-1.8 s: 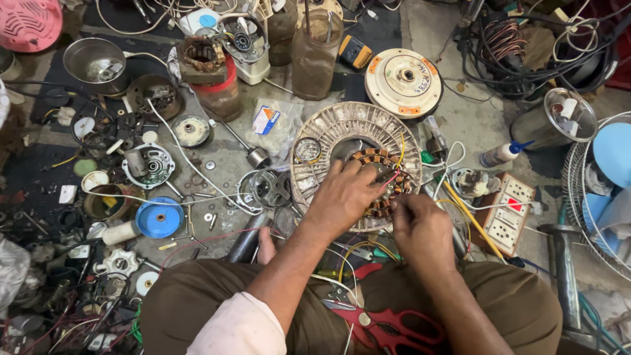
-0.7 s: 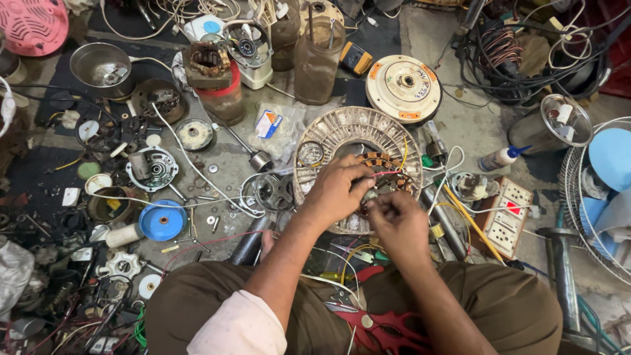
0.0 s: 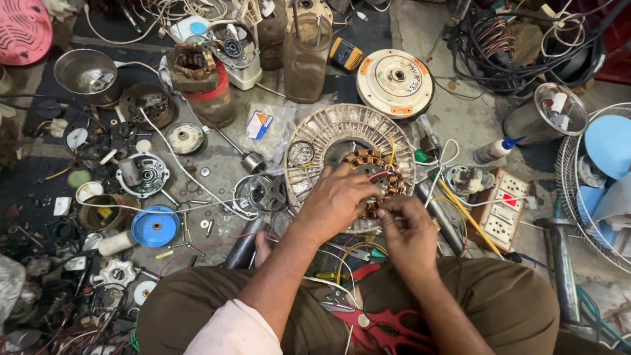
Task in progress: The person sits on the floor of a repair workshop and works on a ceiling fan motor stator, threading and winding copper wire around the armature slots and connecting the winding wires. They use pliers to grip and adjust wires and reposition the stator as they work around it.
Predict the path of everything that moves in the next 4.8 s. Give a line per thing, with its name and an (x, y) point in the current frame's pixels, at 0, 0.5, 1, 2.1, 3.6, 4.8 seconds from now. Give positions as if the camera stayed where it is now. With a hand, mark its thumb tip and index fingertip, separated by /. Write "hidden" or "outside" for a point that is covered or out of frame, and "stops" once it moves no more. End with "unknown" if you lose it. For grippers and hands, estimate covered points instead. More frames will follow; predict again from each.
left hand: (362, 208)/(375, 194) (352, 200)/(371, 192) (364, 194)/(371, 188) (366, 200)/(375, 192) (368, 205)/(377, 198) (376, 202)/(380, 196)
right hand: (382, 212)/(386, 208) (386, 209)/(386, 203) (380, 199)/(383, 194) (388, 205)/(387, 200) (387, 208)/(392, 203) (391, 204)/(391, 205)

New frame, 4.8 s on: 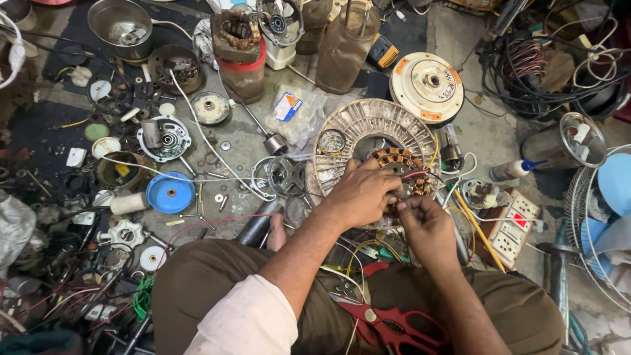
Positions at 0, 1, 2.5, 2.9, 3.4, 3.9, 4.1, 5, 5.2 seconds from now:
right hand: (401, 207)/(401, 208) (406, 208)/(407, 200) (406, 209)/(413, 204) (420, 211)/(429, 200) (422, 206)/(419, 207) (415, 212)/(426, 200) (410, 207)/(413, 200) (412, 203)/(408, 204) (407, 208)/(414, 200)

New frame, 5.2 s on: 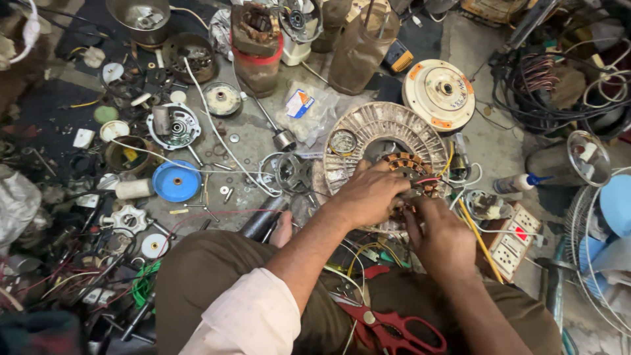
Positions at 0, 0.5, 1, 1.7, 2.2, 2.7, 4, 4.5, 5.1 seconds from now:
left hand: (396, 206)/(403, 197) (389, 206)/(403, 195) (396, 207)/(401, 203) (397, 207)/(402, 198) (392, 206)/(401, 198) (393, 205)/(401, 199) (393, 205)/(401, 201) (382, 202)/(400, 197) (398, 187)/(404, 177)
right hand: (410, 214)/(417, 206) (418, 214)/(424, 200) (411, 212)/(406, 210) (410, 220)/(417, 205) (415, 213)/(418, 202) (415, 214)/(425, 200) (415, 204)/(410, 211) (410, 213)/(414, 209) (403, 202)/(404, 200)

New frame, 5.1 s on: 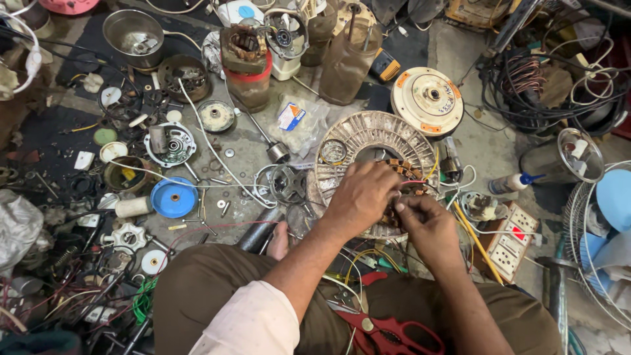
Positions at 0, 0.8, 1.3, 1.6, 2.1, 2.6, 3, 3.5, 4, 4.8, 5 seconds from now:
copper-wound fan stator: (396, 191) (382, 185) (374, 175) (371, 172) (369, 178) (379, 187) (391, 188) stops
left hand: (393, 193)/(398, 183) (375, 203)/(372, 194) (367, 186)/(365, 179) (362, 199)/(370, 186) (358, 187)/(361, 172) (380, 194)/(379, 178) (392, 195)/(385, 180) (397, 191)/(395, 180) (388, 209)/(388, 198) (397, 193)/(397, 183) (393, 192)/(394, 178)
right hand: (400, 208)/(401, 206) outside outside (373, 184)/(384, 182) (374, 185)/(375, 181) (386, 196)/(392, 201) (399, 200)/(396, 202) (405, 196)/(403, 196) (408, 194)/(408, 191) (406, 191)/(404, 193) (405, 190)/(402, 192)

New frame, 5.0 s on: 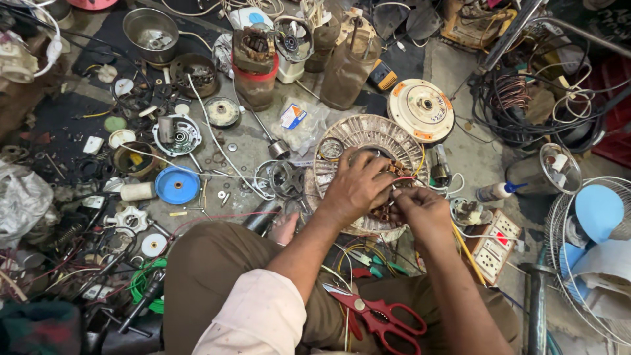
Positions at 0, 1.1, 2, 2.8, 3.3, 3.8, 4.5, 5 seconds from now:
left hand: (386, 194)/(387, 181) (385, 211)/(383, 202) (385, 207)/(384, 204) (385, 210)/(384, 205) (378, 194)/(379, 181) (382, 193)/(384, 179) (381, 184)/(390, 174) (357, 191)/(364, 189)
right hand: (397, 193)/(395, 195) (403, 195)/(402, 197) (404, 200)/(406, 194) (399, 201)/(402, 195) (393, 199)/(398, 191) (389, 198)/(392, 191) (386, 199)/(388, 195) (367, 210)/(371, 201)

